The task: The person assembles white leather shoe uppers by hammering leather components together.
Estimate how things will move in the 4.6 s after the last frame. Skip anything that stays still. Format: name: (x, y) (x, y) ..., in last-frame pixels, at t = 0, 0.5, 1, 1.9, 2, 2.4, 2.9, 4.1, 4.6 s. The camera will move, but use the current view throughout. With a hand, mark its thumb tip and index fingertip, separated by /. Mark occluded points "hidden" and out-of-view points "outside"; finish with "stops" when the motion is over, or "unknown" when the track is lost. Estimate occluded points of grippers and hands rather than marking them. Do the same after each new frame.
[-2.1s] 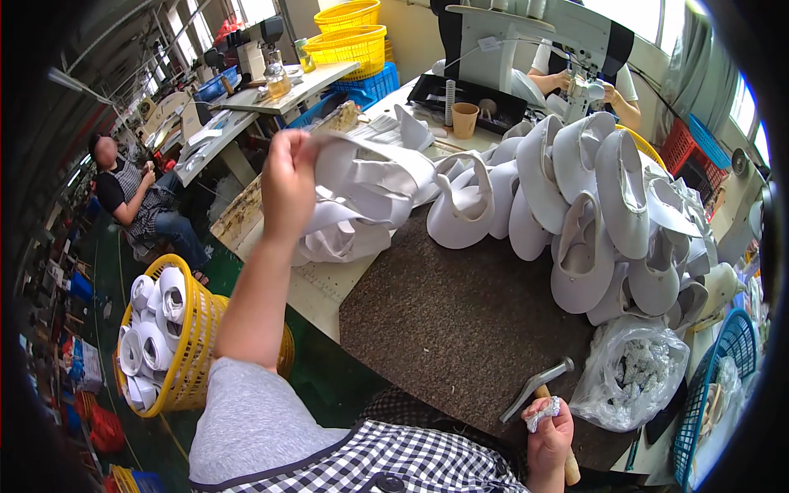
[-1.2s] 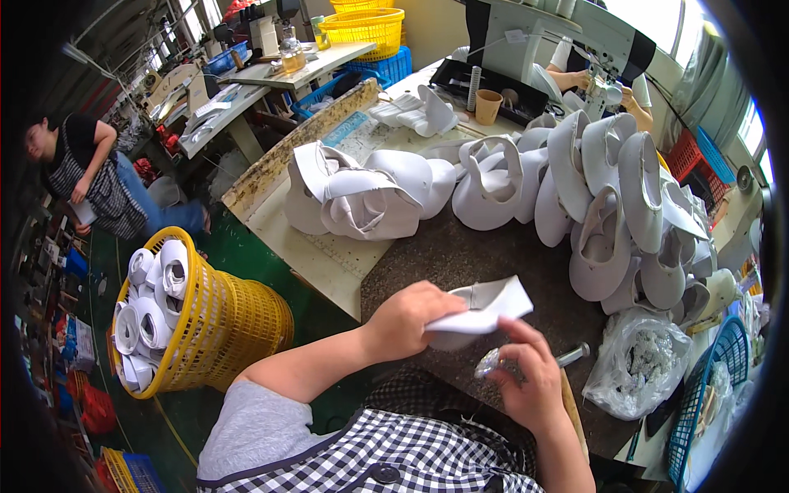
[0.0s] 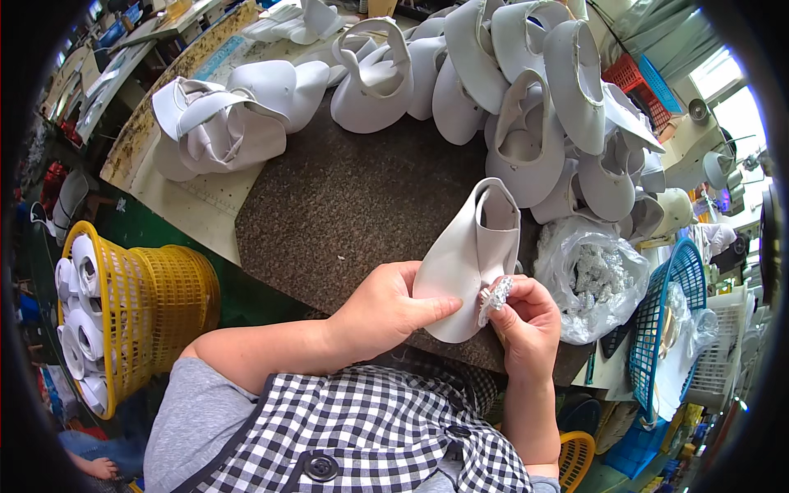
white leather shoe upper: (469, 261) (476, 271) (477, 276) (471, 280) (469, 281) (477, 278) (482, 278) (485, 257) (480, 254)
silver rhinestone ornament: (494, 296) (504, 304) (506, 308) (500, 312) (497, 313) (500, 314) (502, 316) hidden hidden
left hand: (460, 300)/(463, 284) (462, 305)/(474, 295) (464, 314)/(476, 298) (461, 320)/(471, 305) (463, 322)/(471, 304) (461, 321)/(471, 301) (465, 329)/(474, 311) (438, 309)/(473, 282) (440, 293)/(437, 263)
right hand: (491, 307)/(500, 291) (497, 313)/(510, 304) (499, 318)/(513, 309) (487, 318)/(506, 316) (485, 317)/(503, 316) (489, 322)/(502, 312) (488, 320)/(499, 309) (497, 329)/(487, 276) (485, 298)/(485, 275)

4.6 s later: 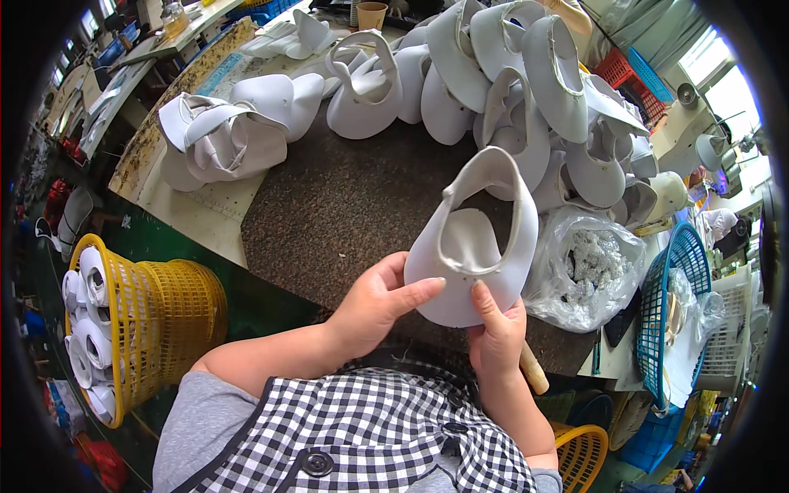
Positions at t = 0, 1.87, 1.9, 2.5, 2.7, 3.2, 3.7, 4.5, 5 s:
white leather shoe upper: (472, 244) (492, 253) (492, 253) (485, 256) (487, 260) (493, 252) (495, 251) (475, 255) (485, 262)
left hand: (434, 282)/(432, 256) (413, 270)/(417, 264) (418, 272)/(423, 264) (458, 281)/(455, 267) (460, 280)/(455, 264) (437, 262)/(411, 218) (449, 276)/(444, 272) (456, 267)/(463, 263) (469, 289)/(474, 267)
right hand: (480, 286)/(480, 265) (499, 288)/(499, 258) (499, 288)/(498, 258) (477, 299)/(487, 276) (475, 299)/(487, 276) (478, 283)/(485, 266) (465, 287)/(475, 269) (478, 294)/(481, 269) (492, 298)/(490, 267)

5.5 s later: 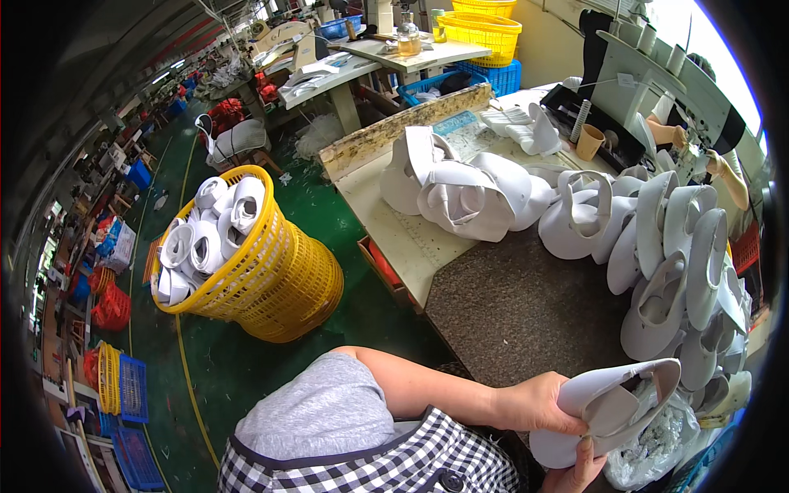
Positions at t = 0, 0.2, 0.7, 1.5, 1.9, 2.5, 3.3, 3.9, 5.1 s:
white leather shoe upper: (602, 410) (606, 414) (593, 399) (586, 395) (590, 395) (589, 395) (562, 365) (566, 363) (569, 364)
wooden-handled hammer: (593, 479) (593, 479) (593, 479) (593, 479) (593, 479) (593, 479) (593, 479) (601, 423) (610, 411)
left hand: (583, 433)/(597, 413) (580, 429)/(595, 406) (578, 415)/(587, 400) (576, 411)/(578, 400) (573, 418)/(580, 401) (576, 409)/(578, 397) (532, 394)/(554, 374) (540, 397)/(552, 378) (484, 429)/(495, 419)

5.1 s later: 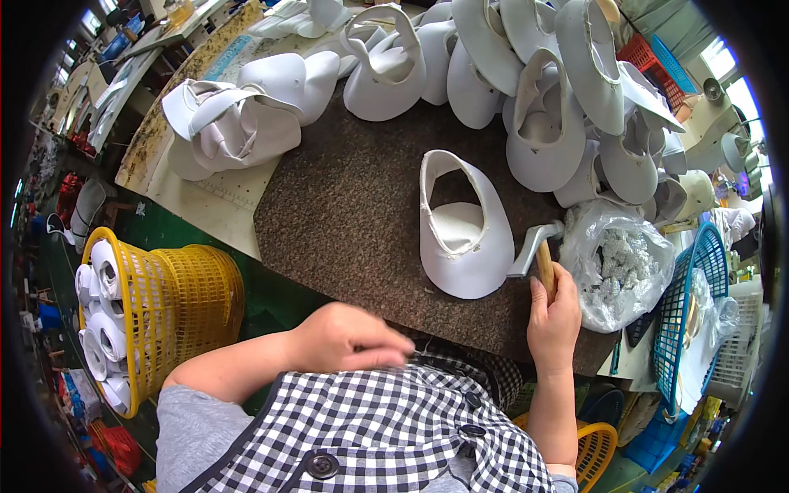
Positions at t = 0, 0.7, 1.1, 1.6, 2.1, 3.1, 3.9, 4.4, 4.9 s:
white leather shoe upper: (464, 228) (463, 214) (465, 201) (463, 197) (459, 199) (446, 203) (439, 204) stops
wooden-handled hammer: (544, 263) (539, 289) stops
left hand: (397, 356)/(404, 338) (431, 260)/(428, 216) (462, 277)/(463, 206) (449, 243)/(452, 226) (440, 246)/(446, 232) (425, 232)/(433, 219) (425, 227)/(431, 225) (423, 230)/(433, 230) (430, 237)/(437, 237)
right hand: (537, 282)/(551, 264) (464, 255)/(463, 238) (471, 257)/(475, 246) (472, 239)/(479, 231) (465, 241)/(469, 233) (451, 282)/(453, 269) (453, 250)/(457, 244) (447, 247)/(454, 238) (447, 254)/(445, 244)

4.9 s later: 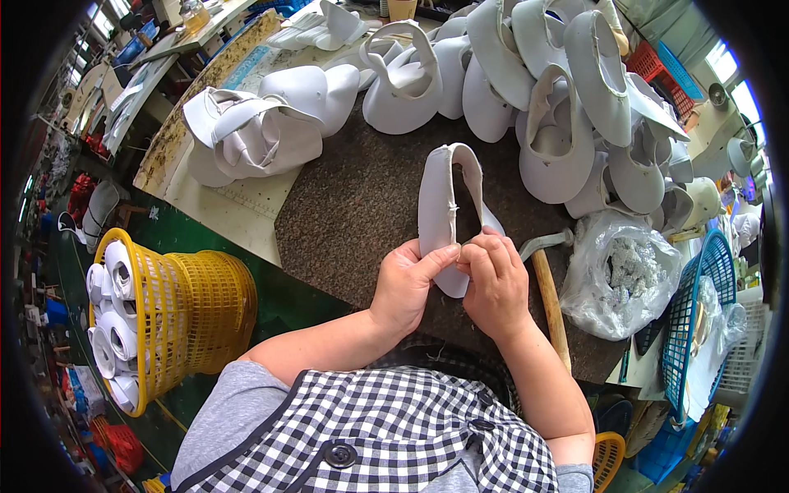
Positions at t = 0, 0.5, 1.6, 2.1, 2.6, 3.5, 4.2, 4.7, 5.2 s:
white leather shoe upper: (454, 219) (454, 219) (457, 248) (463, 262) (466, 274) (462, 285) (469, 286) (467, 289) (470, 280)
green-handled thread snips: (624, 366) (624, 366) (624, 366) (627, 349) (528, 352) (462, 336) (461, 331) (470, 342) (462, 330)
left hand: (448, 247)/(455, 247) (434, 228)/(439, 228) (427, 256)/(425, 241) (437, 269)/(444, 249) (438, 288)/(447, 267) (429, 311)/(442, 290) (438, 319)/(449, 293) stops
right hand: (464, 264)/(463, 254) (431, 352)/(439, 343) (518, 302)/(536, 285) (623, 356)/(628, 353) (544, 338)/(515, 348) (471, 321)/(459, 358) (472, 328)/(459, 359) (481, 329)/(467, 364) (473, 319)/(459, 354)

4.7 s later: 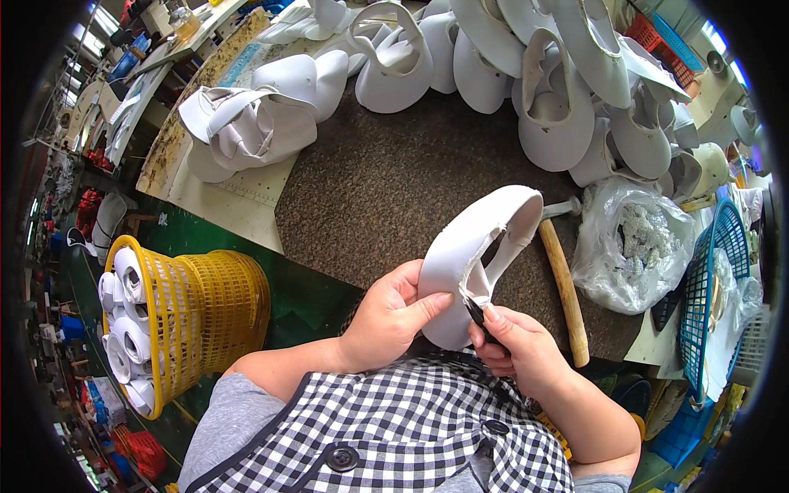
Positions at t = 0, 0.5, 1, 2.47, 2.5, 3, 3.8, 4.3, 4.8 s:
white leather shoe upper: (473, 263) (475, 253) (473, 251) (440, 240) (442, 238) (453, 233) (456, 233) (461, 234) (466, 236)
green-handled thread snips: (480, 319) (468, 305) (466, 300) (502, 266) (502, 266) (498, 281) (520, 281) (527, 269) (524, 299)
left hand: (445, 296)/(456, 272) (443, 295)/(453, 268) (446, 295)/(455, 267) (400, 252)/(437, 229) (393, 258)/(442, 233) (443, 272)/(448, 248) (453, 270)/(462, 253) (456, 275)/(463, 260) (461, 275)/(469, 254)
right hand: (489, 304)/(477, 343) (481, 293)/(469, 331) (480, 297)/(468, 332) (467, 280)/(478, 265) (468, 278)/(479, 263) (480, 276)/(481, 257) (485, 266)/(494, 257) (492, 273)/(495, 259) (487, 281)/(498, 260)

